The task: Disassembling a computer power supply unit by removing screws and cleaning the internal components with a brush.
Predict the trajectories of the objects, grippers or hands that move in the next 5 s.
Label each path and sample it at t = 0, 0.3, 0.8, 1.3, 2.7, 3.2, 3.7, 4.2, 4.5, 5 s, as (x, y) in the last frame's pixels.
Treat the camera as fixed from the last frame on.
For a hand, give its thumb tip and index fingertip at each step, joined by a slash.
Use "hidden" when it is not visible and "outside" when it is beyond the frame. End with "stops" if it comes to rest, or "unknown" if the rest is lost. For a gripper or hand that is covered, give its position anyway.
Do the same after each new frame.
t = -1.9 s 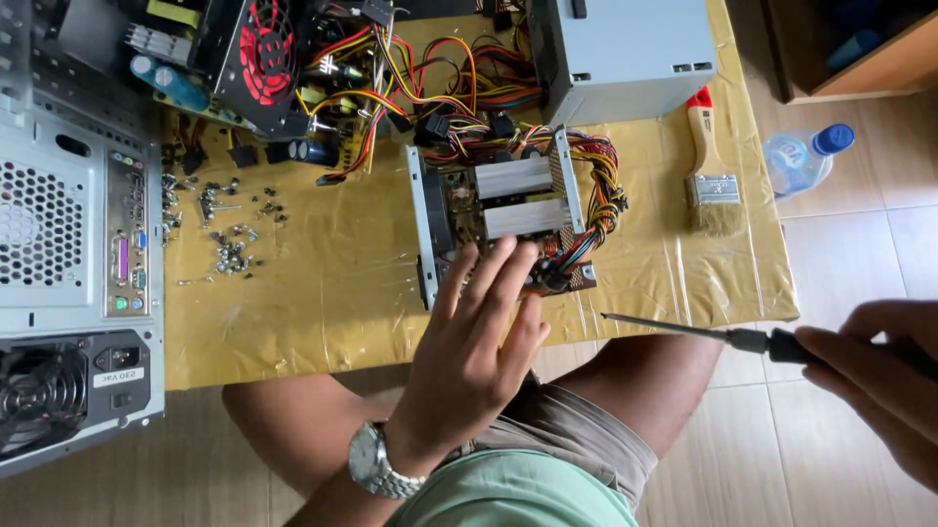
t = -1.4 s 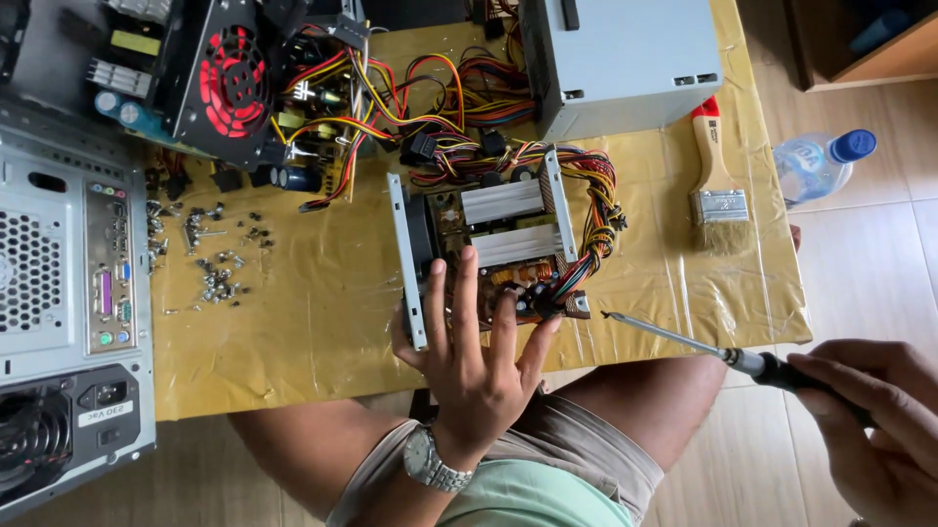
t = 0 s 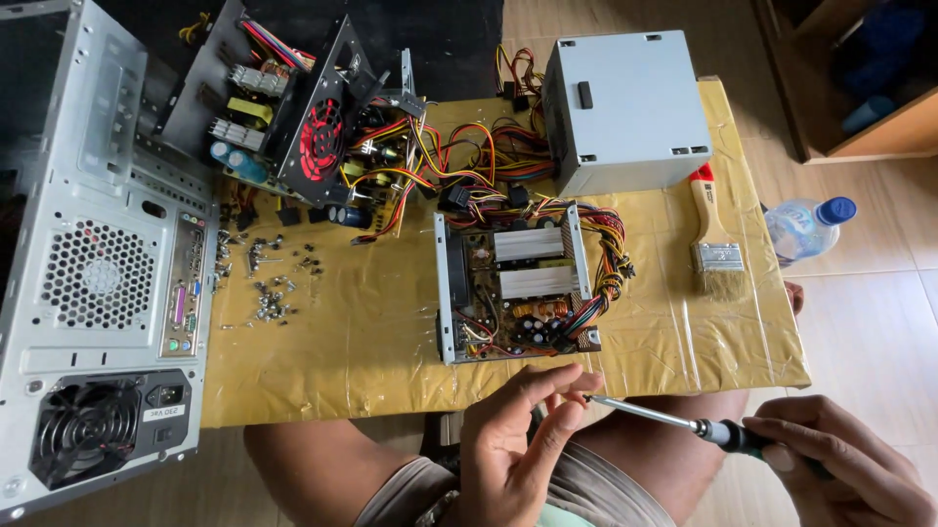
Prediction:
green-handled screwdriver: (728, 435) (723, 440) (716, 439) (702, 458) (889, 379) (773, 277) (618, 225) (580, 234) (574, 235) (560, 231)
open power supply with silver heatsinks: (516, 285) (516, 285) (516, 285) (516, 285) (618, 332) (613, 317) (616, 317) (620, 321) (622, 321) (596, 307)
left hand: (578, 415)/(582, 373) (573, 418)/(582, 399) (573, 413)/(584, 400) (575, 429)/(583, 414) (696, 419)/(690, 394) (639, 425)/(602, 354) (580, 382)/(552, 320) (596, 380)/(558, 325) (597, 378)/(559, 325) (551, 363)/(542, 298)
right hand: (761, 446)/(756, 432) (752, 455)/(747, 435) (751, 456)/(748, 431) (733, 505)/(737, 448) outside (843, 308)/(842, 283) (629, 239)/(642, 185) (591, 238)/(596, 181) (581, 241)/(588, 184) (554, 248)/(566, 182)

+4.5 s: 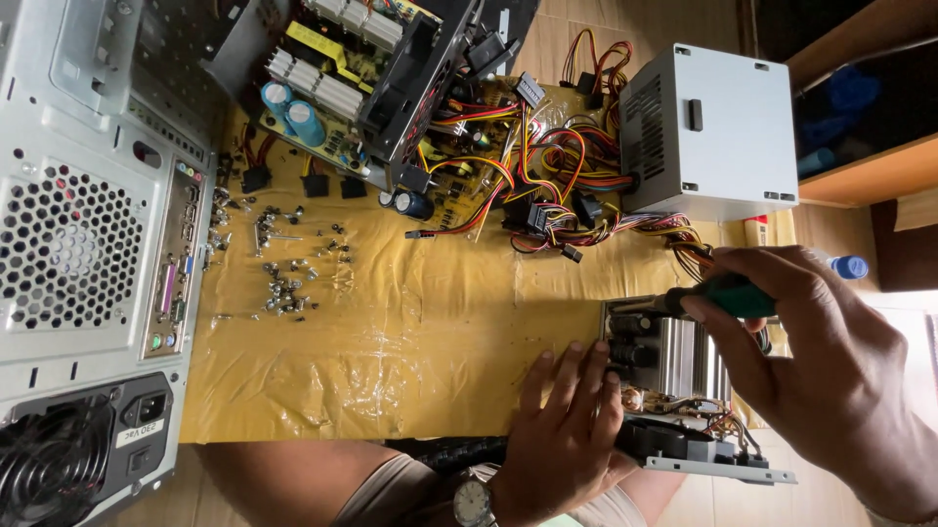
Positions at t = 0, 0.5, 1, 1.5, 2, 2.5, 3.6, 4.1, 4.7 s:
green-handled screwdriver: (695, 300) (686, 295) (694, 299) (695, 297) (691, 297) (698, 300) (686, 298) (655, 296) (654, 296)
left hand: (644, 441)/(613, 376) (625, 433)/(631, 360) (681, 343)/(687, 287) (663, 320)/(690, 285) (661, 325)/(676, 298) (665, 325)/(677, 294) (654, 316)/(667, 296) (646, 311)/(657, 289) (643, 308)/(657, 289)
right hand: (696, 306)/(737, 249) (663, 308)/(718, 243) (679, 306)/(727, 248) (703, 307)/(749, 250) (709, 303)/(762, 238) (714, 302)/(748, 249) (694, 322)/(723, 304) (752, 321)/(682, 274) (744, 320)/(706, 290)

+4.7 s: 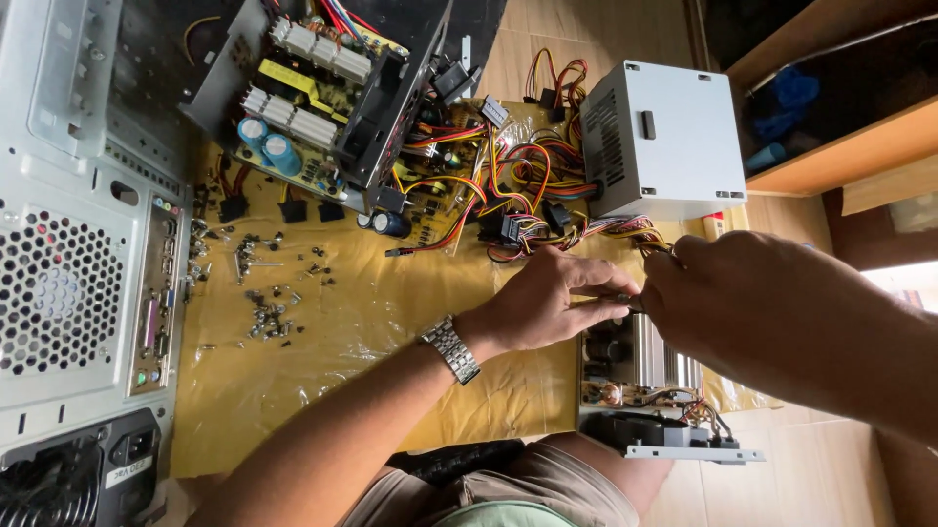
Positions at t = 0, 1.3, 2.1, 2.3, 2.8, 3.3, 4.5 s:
green-handled screwdriver: (630, 302) (857, 276) (750, 332) stops
wooden paintbrush with red tip: (714, 225) (714, 225) (714, 225) (714, 225) (714, 225) (714, 225) (712, 346)
open power supply with silver heatsinks: (649, 375) (649, 375) (649, 375) (542, 389) (514, 378) (511, 379) (521, 377)
left hand: (621, 313)/(632, 294) (673, 333)/(664, 272) (533, 478)/(573, 448) (687, 516)/(683, 472) (663, 493)/(679, 421) (653, 491)/(665, 418) (568, 511)/(486, 386)
right hand: (715, 318)/(678, 292) (881, 307)/(890, 306) (779, 380)/(789, 355) (709, 422)/(696, 393) (703, 417)/(696, 407) (669, 405)/(655, 385) (667, 378)/(690, 370)

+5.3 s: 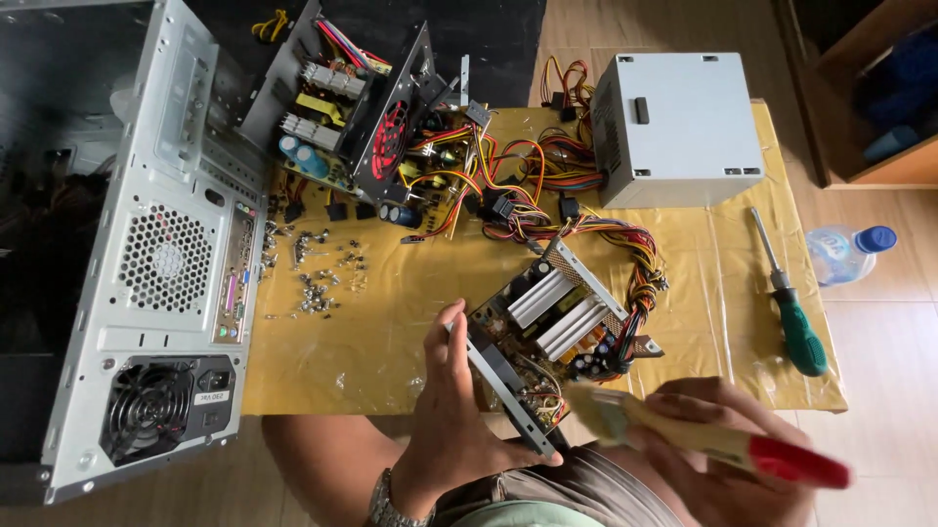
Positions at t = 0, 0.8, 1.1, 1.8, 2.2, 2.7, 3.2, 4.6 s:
wooden paintbrush with red tip: (703, 439) (531, 378) (546, 362) (622, 433) (609, 418) (720, 418) (680, 467) (638, 409)
open power supply with silver heatsinks: (545, 344) (528, 332) (524, 325) (536, 334) (534, 331) (550, 327) (558, 329) (547, 332)
left hand: (565, 461)/(457, 315) (554, 447)/(457, 313) (554, 445)/(462, 314) (560, 448)/(465, 315) (567, 444)/(471, 325) (574, 435)/(450, 316) (569, 435)/(462, 322) (570, 447)/(468, 325)
right hand: (632, 440)/(653, 410) (524, 375)/(525, 371) (533, 377)/(532, 374) (601, 401)/(611, 411) (600, 418)/(606, 431) (683, 412)/(695, 414) (637, 458)/(655, 463) (602, 400)/(617, 409)

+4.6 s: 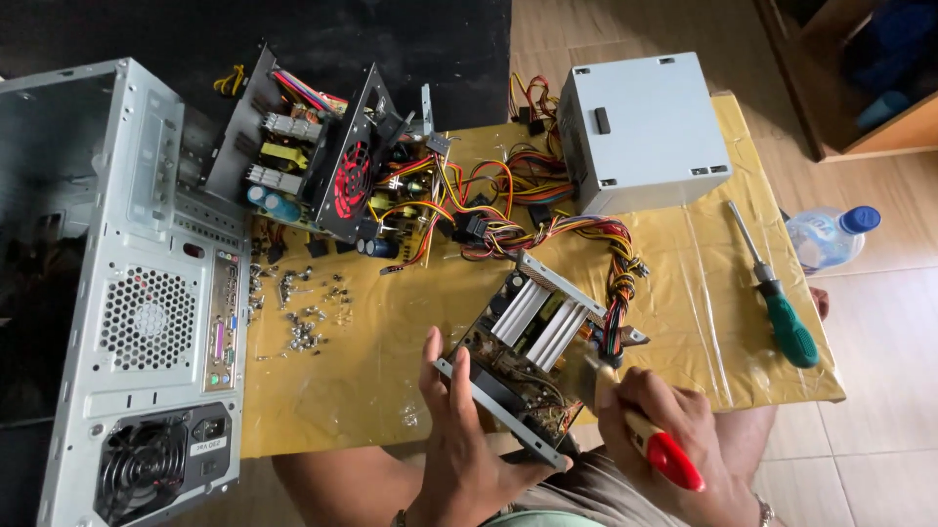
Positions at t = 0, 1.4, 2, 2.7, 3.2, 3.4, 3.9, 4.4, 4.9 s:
wooden paintbrush with red tip: (638, 422) (541, 381) (604, 351) (603, 447) (555, 419) (563, 412) (448, 373) (547, 389) (524, 390)
open power supply with silver heatsinks: (535, 356) (530, 359) (520, 362) (525, 359) (531, 368) (524, 370) (531, 374) (514, 373) (524, 363)
left hand: (577, 464)/(460, 353) (574, 470)/(439, 355) (571, 469)/(435, 361) (564, 472)/(429, 354) (561, 472)/(432, 383) (559, 474)/(428, 383) (555, 487)/(420, 372) (562, 479)/(425, 376) (566, 476)/(432, 371)
right hand: (603, 413)/(619, 421) (527, 416)/(520, 373) (568, 351)/(573, 336) (577, 470)/(568, 439) (540, 445)/(538, 432) (524, 446)/(520, 418) (434, 394)/(470, 392) (528, 392)/(533, 395) (496, 398)/(510, 391)

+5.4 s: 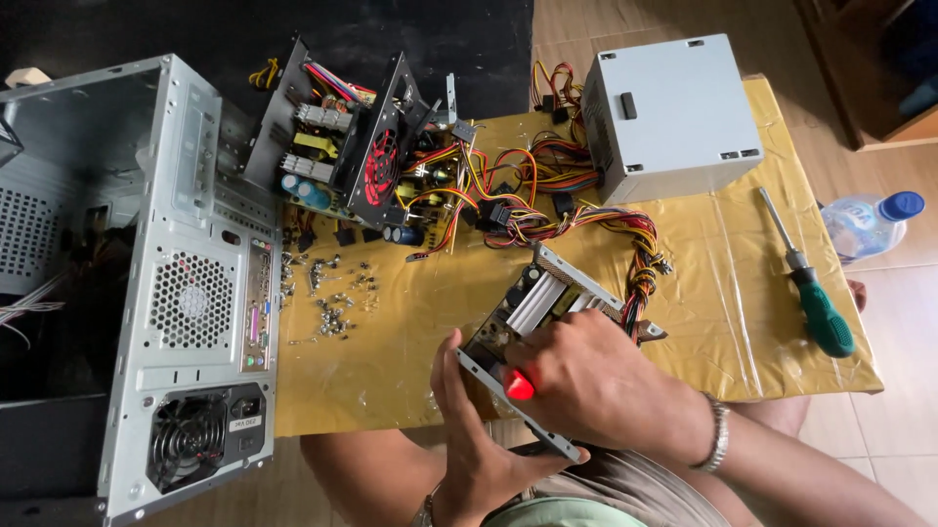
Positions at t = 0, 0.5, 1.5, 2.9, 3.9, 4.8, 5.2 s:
wooden paintbrush with red tip: (514, 378) (554, 393) (670, 444) (652, 377) (410, 520) (770, 387) (769, 464)
open power supply with silver heatsinks: (545, 340) (544, 337) (542, 341) (529, 294) (525, 294) (544, 342) (578, 352)
left hand: (586, 448)/(455, 346) (585, 447)/(454, 345) (587, 445)/(487, 348) (482, 351)/(427, 253) (489, 350)/(430, 243) (590, 438)/(451, 343) (621, 443)/(497, 384)
right hand: (520, 374)/(539, 376) (530, 382)/(542, 375) (625, 416)/(656, 445) (604, 376)/(605, 338) outside/(395, 520) (766, 426)/(738, 382) (694, 479)/(738, 483)

